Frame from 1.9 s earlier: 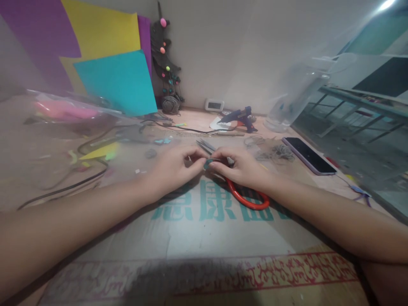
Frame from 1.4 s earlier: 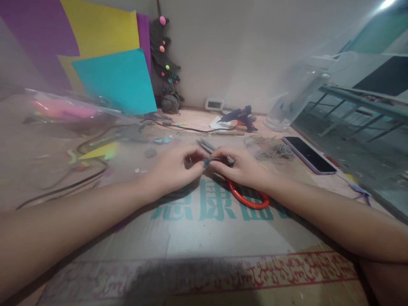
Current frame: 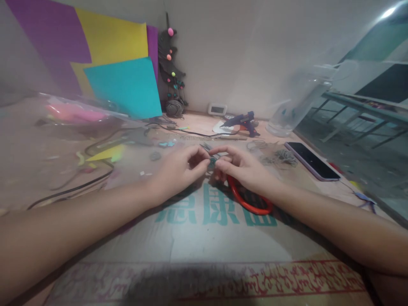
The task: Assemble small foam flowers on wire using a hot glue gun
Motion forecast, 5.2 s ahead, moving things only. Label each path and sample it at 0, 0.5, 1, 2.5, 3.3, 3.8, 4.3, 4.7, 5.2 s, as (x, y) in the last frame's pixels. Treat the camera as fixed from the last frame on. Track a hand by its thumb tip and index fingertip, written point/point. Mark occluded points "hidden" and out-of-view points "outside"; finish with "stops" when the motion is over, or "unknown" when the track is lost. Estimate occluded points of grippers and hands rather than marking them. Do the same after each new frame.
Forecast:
right hand: (214, 162)/(209, 155) (213, 162)/(208, 157) (213, 160)/(214, 159) (211, 163)/(215, 165) (217, 155)/(215, 160) (213, 158)/(215, 162) (212, 159)/(215, 163) (209, 163)/(214, 166) (213, 159)/(215, 163)

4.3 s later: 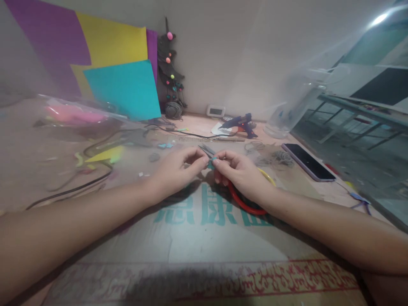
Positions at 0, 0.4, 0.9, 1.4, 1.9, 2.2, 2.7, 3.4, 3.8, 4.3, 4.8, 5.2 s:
teal foam flower on wire: (210, 164) (210, 167) (210, 164) (210, 165) (213, 159) (210, 160) (210, 162) (211, 164) (211, 163) (212, 156) (212, 154) (250, 116)
right hand: (210, 160)/(213, 164) (207, 164)/(212, 167) (211, 160)/(213, 164) (210, 160)/(213, 164) (215, 154)/(214, 164) (212, 159)/(213, 163) (211, 159)/(213, 163) (211, 160)/(214, 164) (214, 155)/(213, 164) (215, 154)/(217, 161) (216, 152)/(217, 159) (255, 114)/(250, 125)

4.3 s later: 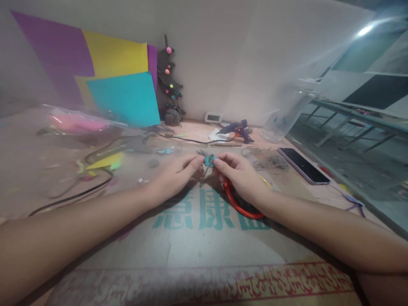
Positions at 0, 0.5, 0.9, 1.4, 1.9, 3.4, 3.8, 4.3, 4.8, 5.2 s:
teal foam flower on wire: (209, 161) (209, 159) (244, 124) (214, 156) (208, 159) (205, 165) (205, 168) (205, 168) (207, 164) (207, 165)
left hand: (203, 159)/(202, 174) (208, 169)/(203, 175) (199, 154)/(191, 170) (203, 162)/(194, 172) (202, 161)/(203, 162) (203, 163)/(200, 169) (202, 166)/(201, 171) (202, 167)/(199, 172) (204, 165)/(203, 170) (203, 166)/(200, 172)
right hand: (212, 160)/(214, 166) (213, 157)/(214, 164) (248, 121)/(244, 131) (217, 150)/(219, 158) (211, 157)/(215, 163) (206, 166)/(206, 168) (207, 166)/(208, 169) (205, 168)/(207, 171) (208, 163)/(210, 167) (208, 163)/(209, 167)

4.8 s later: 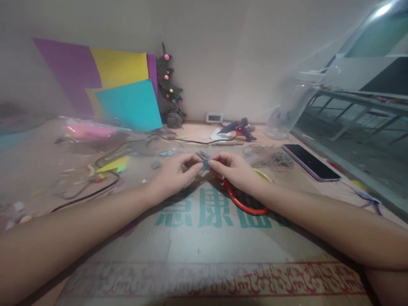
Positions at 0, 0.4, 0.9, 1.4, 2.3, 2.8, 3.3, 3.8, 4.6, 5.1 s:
teal foam flower on wire: (206, 164) (206, 164) (206, 158) (200, 154) (201, 157) (181, 139) (185, 141) (201, 154) (207, 162) (204, 159)
scissors with red and yellow handles: (229, 186) (229, 186) (229, 186) (229, 186) (234, 179) (244, 163) (244, 202) (239, 193) stops
left hand: (203, 165)/(203, 170) (202, 166)/(200, 172) (200, 160)/(198, 165) (196, 155)/(194, 159) (200, 154)/(196, 162) (180, 140)/(180, 147) (182, 141)/(183, 146) (196, 155)/(194, 160) (203, 164)/(200, 168) (201, 161)/(197, 166)
right hand: (206, 163)/(209, 167) (207, 163)/(209, 167) (200, 186)/(198, 184) (224, 138)/(224, 141) (219, 166)/(216, 163) (230, 149)/(224, 137) (213, 185)/(207, 180) (212, 162)/(208, 148) (206, 164)/(207, 164) (214, 157)/(210, 147)

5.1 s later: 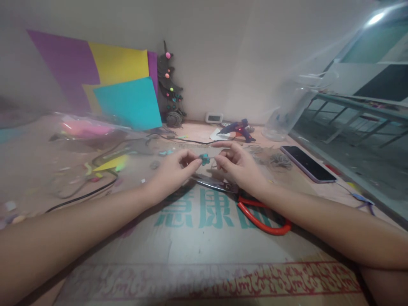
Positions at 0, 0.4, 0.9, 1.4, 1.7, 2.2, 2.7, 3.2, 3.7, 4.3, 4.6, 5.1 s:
teal foam flower on wire: (205, 159) (206, 159) (205, 159) (206, 160) (206, 159) (202, 155) (198, 150) stops
dark blue hot glue gun: (237, 127) (237, 127) (237, 127) (236, 127) (240, 127) (245, 130) (229, 150) (228, 153) (230, 154) stops
left hand: (202, 161)/(198, 166) (203, 161)/(198, 166) (203, 159)/(199, 165) (204, 161)/(199, 166) (203, 160)/(199, 166) (200, 156)/(196, 162) (194, 152)/(193, 156) stops
right hand: (215, 157)/(212, 147) (215, 156)/(213, 149) (251, 128)/(255, 130) (244, 141)/(242, 132) (245, 138)/(246, 131) (235, 134)/(234, 139) (222, 158)/(227, 159) (222, 160)/(232, 164) stops

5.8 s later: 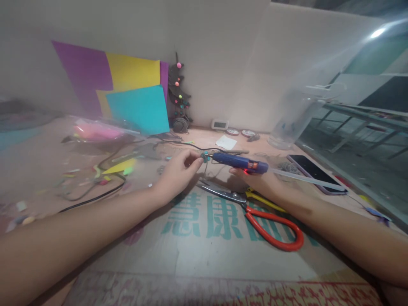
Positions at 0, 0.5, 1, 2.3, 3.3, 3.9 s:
teal foam flower on wire: (206, 157) (205, 157) (204, 155) (207, 158) (210, 161) (213, 167)
dark blue hot glue gun: (241, 162) (242, 161) (241, 163) (250, 138) stops
left hand: (202, 160)/(200, 163) (201, 159)/(200, 163) (200, 157)/(199, 162) (203, 160)/(201, 164) (206, 164)/(204, 169) (209, 168)/(206, 173)
right hand: (230, 168)/(237, 171) (229, 167)/(239, 171) (228, 169)/(237, 171) (261, 134)/(267, 138) (221, 167)/(220, 169) (221, 171)/(218, 171)

